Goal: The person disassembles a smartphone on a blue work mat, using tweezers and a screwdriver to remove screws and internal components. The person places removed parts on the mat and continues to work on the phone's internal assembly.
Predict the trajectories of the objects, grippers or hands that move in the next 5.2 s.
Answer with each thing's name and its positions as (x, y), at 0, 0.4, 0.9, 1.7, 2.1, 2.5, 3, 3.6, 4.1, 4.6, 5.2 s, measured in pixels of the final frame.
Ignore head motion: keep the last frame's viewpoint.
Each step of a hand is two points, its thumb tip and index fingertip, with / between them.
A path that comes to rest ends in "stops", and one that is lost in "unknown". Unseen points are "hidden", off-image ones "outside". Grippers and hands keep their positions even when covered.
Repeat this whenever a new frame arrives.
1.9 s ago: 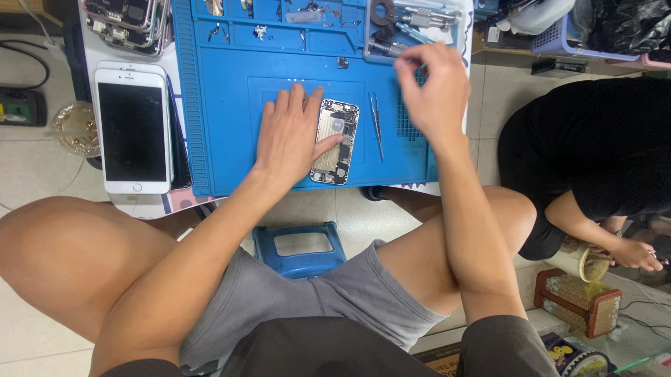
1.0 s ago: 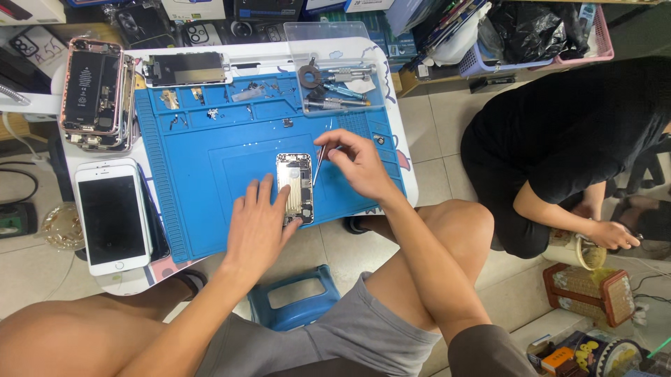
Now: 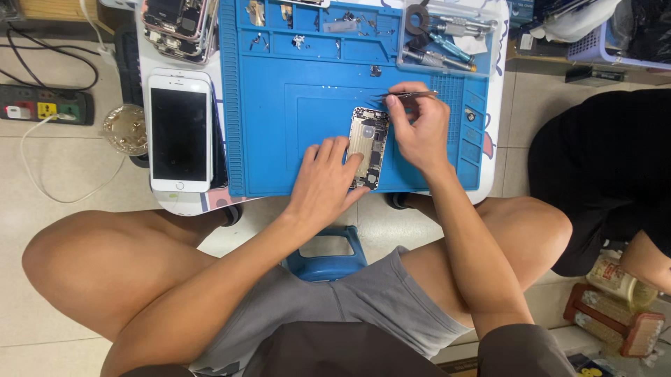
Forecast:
metal tweezers: (407, 95) (392, 100) (391, 100) (388, 100) (390, 96) (393, 95) (396, 95) (395, 94) (394, 96) (381, 84) (354, 87)
opened phone chassis: (367, 149) (367, 148) (366, 148) (367, 148) (367, 150) (367, 149) (368, 149) (368, 149) (367, 149) (366, 150) (366, 167)
right hand: (392, 97)/(391, 93) (379, 100)/(377, 97) (378, 100)/(375, 98) (377, 101)/(373, 101) (379, 96)/(375, 97) (383, 93)/(376, 96) (383, 93)/(377, 97) (382, 96)/(378, 104) (381, 98)/(376, 101) (365, 84)/(361, 82) (342, 87)/(339, 91)

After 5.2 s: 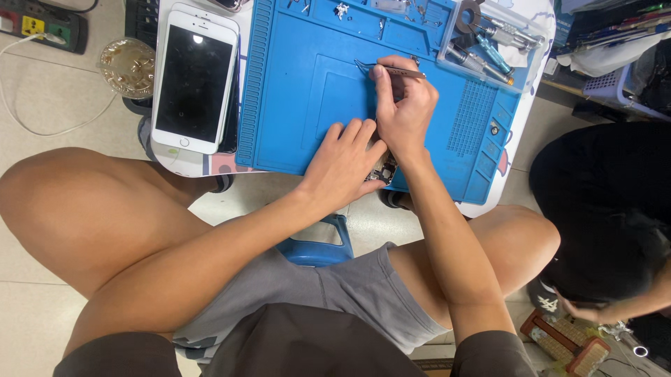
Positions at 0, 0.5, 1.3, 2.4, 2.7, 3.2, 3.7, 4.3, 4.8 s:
metal tweezers: (393, 71) (392, 71) (434, 95) (395, 68) (395, 66) (398, 68) (473, 115) (432, 144) (432, 144)
opened phone chassis: (383, 159) (383, 159) (389, 141) (382, 156) (383, 156) (382, 157) (388, 141) stops
left hand: (383, 181)/(370, 150) (383, 181)/(372, 149) (380, 187)/(382, 147) (376, 186)/(376, 149) (377, 185)/(376, 149) (378, 186)/(377, 149) (374, 186)/(380, 151) (404, 173)/(396, 136) (400, 173)/(396, 128)
right hand: (382, 68)/(375, 73) (380, 68)/(374, 69) (422, 89)/(417, 88) (385, 64)/(379, 64) (384, 61)/(379, 64) (386, 63)/(380, 65) (461, 101)/(457, 98) (442, 147)/(431, 136) (516, 67)/(510, 67)

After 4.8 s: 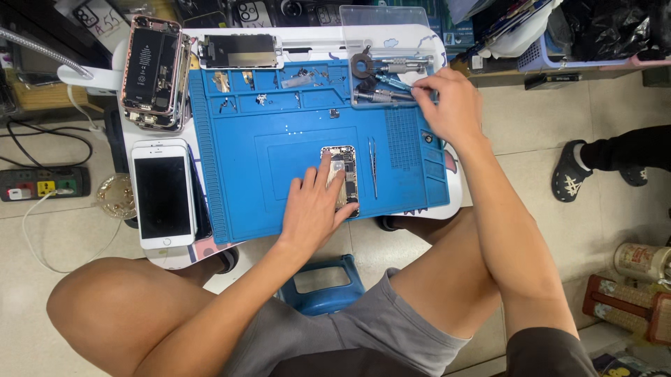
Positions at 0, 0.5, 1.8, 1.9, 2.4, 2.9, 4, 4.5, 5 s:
light blue precision screwdriver: (396, 84) (394, 78) hidden hidden (408, 132) (377, 196) (394, 134) (362, 123) (350, 135)
left hand: (359, 204)/(340, 169) (357, 205)/(340, 169) (358, 205)/(338, 174) (357, 206)/(337, 174) (360, 183)/(345, 155) (354, 189)/(358, 180) (357, 200)/(356, 199) (360, 205)/(345, 172) (360, 206)/(345, 172)
right hand: (417, 88)/(414, 89) (402, 82)/(406, 75) (302, 98)/(289, 99) (302, 96)/(296, 103) (429, 137)/(425, 131) (386, 202)/(387, 194) (382, 138)/(376, 139) (355, 123)/(344, 115) (343, 134)/(349, 129)

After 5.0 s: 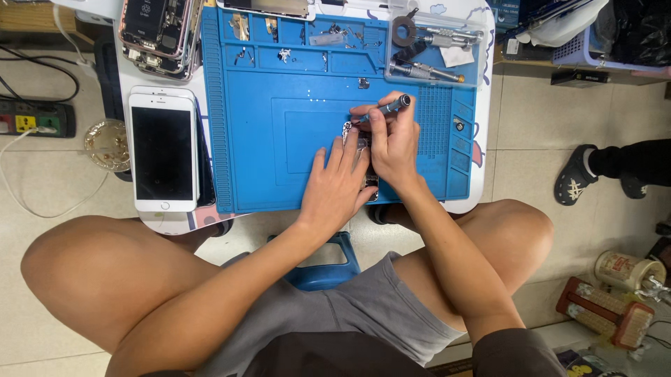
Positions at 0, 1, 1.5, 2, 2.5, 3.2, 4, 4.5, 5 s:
light blue precision screwdriver: (382, 111) (373, 113) (371, 114) (369, 114) (370, 117) (366, 110) (373, 111) (372, 118) (371, 125)
right hand: (374, 109)/(381, 104) (364, 113)/(373, 109) (361, 114)/(369, 110) (360, 114)/(367, 110) (354, 116)/(367, 113) (361, 103)/(363, 101) (368, 108)/(361, 93) (362, 116)/(357, 104) (353, 122)/(356, 106)

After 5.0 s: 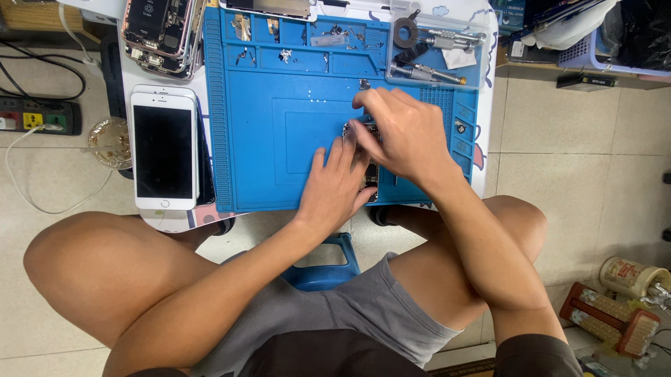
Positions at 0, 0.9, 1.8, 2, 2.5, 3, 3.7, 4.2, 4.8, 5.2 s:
light blue precision screwdriver: (371, 125) (369, 121) (370, 121) (374, 120) (367, 121) (370, 120) (424, 107) (420, 115) (412, 118) (455, 78)
left hand: (378, 192)/(367, 149) (378, 190)/(368, 150) (377, 191)/(368, 150) (377, 191)/(366, 152) (377, 190)/(368, 149) (377, 190)/(367, 151) (379, 172)/(364, 143) (362, 132)/(363, 124) (358, 130)/(359, 126) (356, 127)/(356, 127)
right hand: (353, 121)/(356, 105) (364, 126)/(364, 111) (365, 127)/(362, 104) (365, 119)/(367, 102) (363, 127)/(360, 108) (366, 124)/(363, 100) (411, 99)/(423, 75) (410, 107)/(420, 86) (400, 108)/(409, 88) (448, 60)/(449, 67)

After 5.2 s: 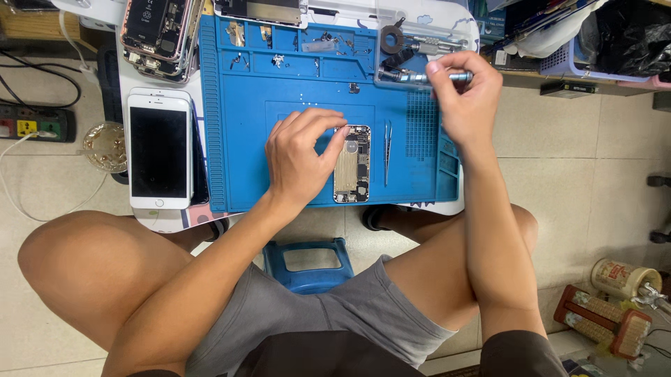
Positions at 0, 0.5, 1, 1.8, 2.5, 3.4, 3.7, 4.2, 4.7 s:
metal tweezers: (387, 153) (387, 153) (387, 153) (427, 158) (427, 169) (406, 174) (404, 172) (392, 165) (408, 153)
light blue precision screwdriver: (435, 76) (429, 62) (424, 67) stops
left hand: (345, 126)/(344, 126) (342, 126)/(343, 125) (346, 124)/(348, 124) (350, 128)/(355, 127) (356, 140)/(364, 138) (354, 139)/(361, 140) (353, 140)/(361, 138) (350, 140)/(358, 138) (354, 145)/(359, 147)
right hand: (431, 62)/(432, 70) (424, 65)/(424, 53) (395, 117)/(401, 112) (426, 127)/(409, 114) (383, 143)/(382, 137) (374, 144)/(372, 140) (370, 142)/(368, 136) (366, 142)/(367, 138) (374, 141)/(370, 138)

